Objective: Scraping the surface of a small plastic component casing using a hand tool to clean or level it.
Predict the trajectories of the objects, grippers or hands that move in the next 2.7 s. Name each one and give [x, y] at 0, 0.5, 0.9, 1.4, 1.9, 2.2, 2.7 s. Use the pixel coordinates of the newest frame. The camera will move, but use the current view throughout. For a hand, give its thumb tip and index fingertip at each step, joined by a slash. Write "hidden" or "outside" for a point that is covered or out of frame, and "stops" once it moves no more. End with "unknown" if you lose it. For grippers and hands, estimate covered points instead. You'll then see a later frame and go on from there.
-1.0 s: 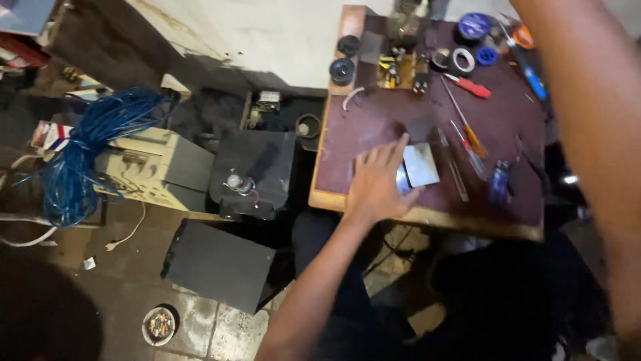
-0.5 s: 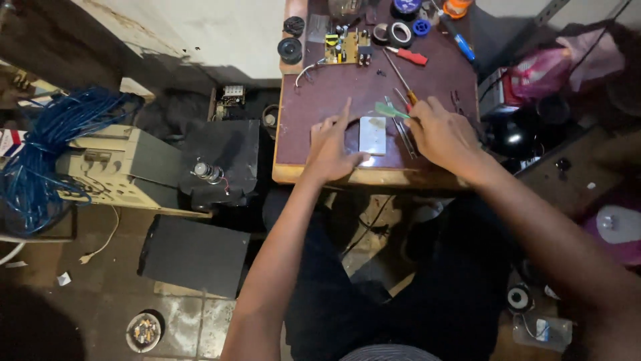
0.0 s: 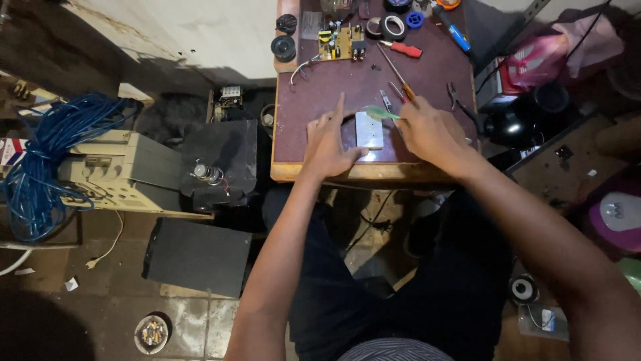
green toothbrush: [387, 114] [381, 138] [390, 130] [379, 135] [374, 119] [382, 141] [387, 134]
right hand: [397, 126]/[403, 127] [392, 142]/[397, 141] [406, 137]/[411, 138] [390, 136]/[393, 137] [390, 122]/[392, 121] [399, 141]/[401, 141] [397, 145]/[400, 148]

